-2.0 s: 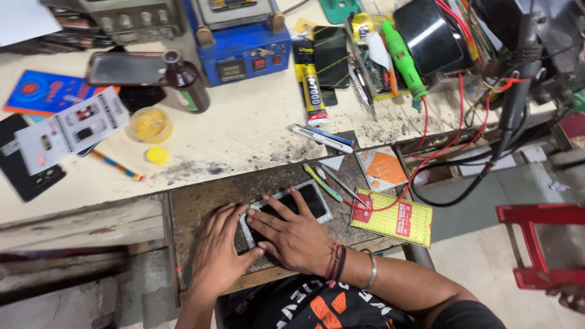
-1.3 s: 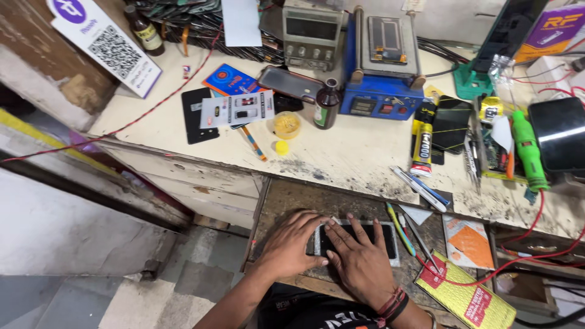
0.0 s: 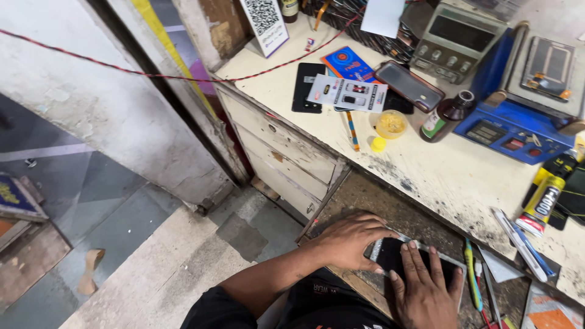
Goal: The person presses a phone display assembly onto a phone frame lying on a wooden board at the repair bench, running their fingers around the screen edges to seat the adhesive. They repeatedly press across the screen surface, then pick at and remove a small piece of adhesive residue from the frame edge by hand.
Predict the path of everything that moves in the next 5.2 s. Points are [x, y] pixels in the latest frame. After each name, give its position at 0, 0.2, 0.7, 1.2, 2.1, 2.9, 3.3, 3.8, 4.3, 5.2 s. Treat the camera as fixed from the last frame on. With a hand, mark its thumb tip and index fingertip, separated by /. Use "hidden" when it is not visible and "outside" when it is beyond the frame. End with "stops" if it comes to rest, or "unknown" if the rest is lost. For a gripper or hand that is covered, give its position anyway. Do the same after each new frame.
small white wad of tissue: [410, 245] [434, 258] [441, 260] [436, 255] [442, 253] [444, 257] [445, 259] [448, 264] [451, 273] [455, 277]
right hand: [397, 276]/[410, 247] [416, 283]/[430, 255] [420, 280]/[433, 254] [416, 280]/[430, 251] [427, 279]/[438, 253] [434, 283]/[442, 260] [434, 284]/[443, 262] [435, 289]/[445, 266] [435, 295]/[446, 272] [437, 300]/[449, 276]

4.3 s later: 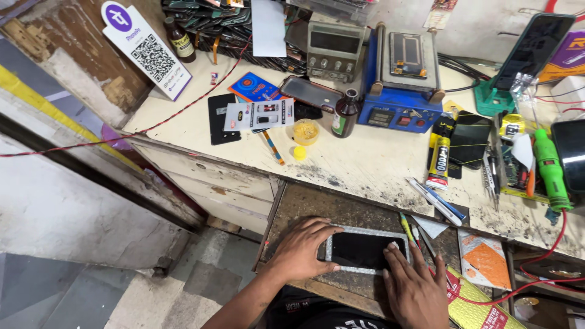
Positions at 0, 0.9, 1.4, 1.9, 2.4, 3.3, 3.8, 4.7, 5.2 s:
right hand: [386, 270]/[388, 246] [388, 275]/[392, 249] [386, 270]/[389, 247] [385, 270]/[389, 245] [380, 264]/[383, 239] [383, 274]/[386, 248] [385, 274]/[388, 250] [391, 282]/[392, 258] [390, 281]/[392, 257]

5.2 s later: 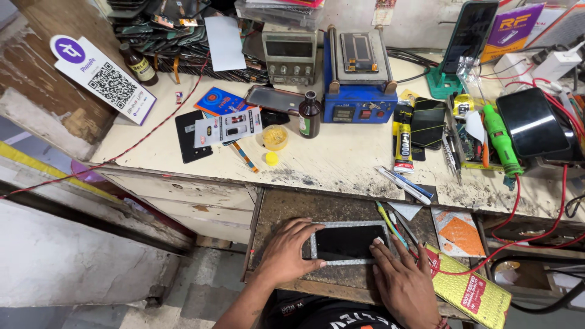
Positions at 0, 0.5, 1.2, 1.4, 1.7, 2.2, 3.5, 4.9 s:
right hand: [377, 270]/[376, 245] [376, 271]/[375, 248] [386, 275]/[382, 252] [373, 272]/[368, 251] [391, 275]/[381, 254] [391, 273]/[379, 256] [370, 273]/[373, 244] [368, 264]/[372, 233]

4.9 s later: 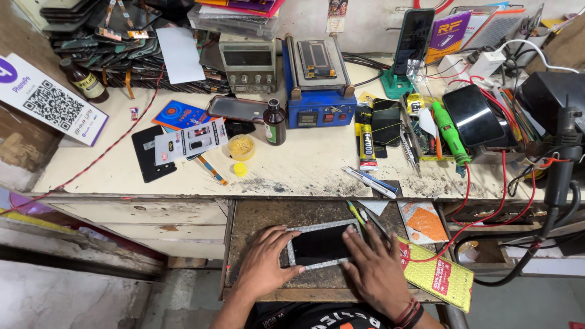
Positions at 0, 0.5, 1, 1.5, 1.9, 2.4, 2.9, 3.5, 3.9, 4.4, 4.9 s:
small white wad of tissue: [350, 229] [346, 227] [328, 227] [313, 226] [330, 225] [347, 224] [347, 226] [334, 228] [347, 228] [347, 228] [352, 226]
right hand: [343, 263]/[344, 233] [338, 258]/[342, 227] [324, 259]/[325, 229] [311, 260]/[313, 228] [321, 257]/[326, 225] [338, 255]/[343, 226] [340, 256]/[344, 229] [334, 254]/[335, 231] [343, 254]/[343, 231] [340, 255]/[342, 228] [346, 253]/[348, 229]

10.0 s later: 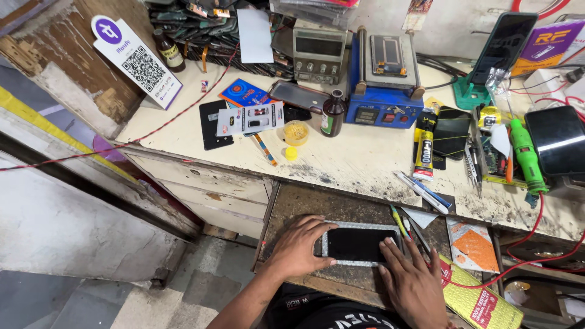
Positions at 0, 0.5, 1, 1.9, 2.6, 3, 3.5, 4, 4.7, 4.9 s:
right hand: [382, 270]/[384, 242] [380, 269]/[384, 241] [380, 273]/[384, 244] [381, 283]/[382, 253] [377, 266]/[381, 239] [380, 276]/[384, 248] [380, 278]/[383, 249] [381, 271]/[382, 244] [378, 268]/[380, 241] [384, 279]/[386, 255]

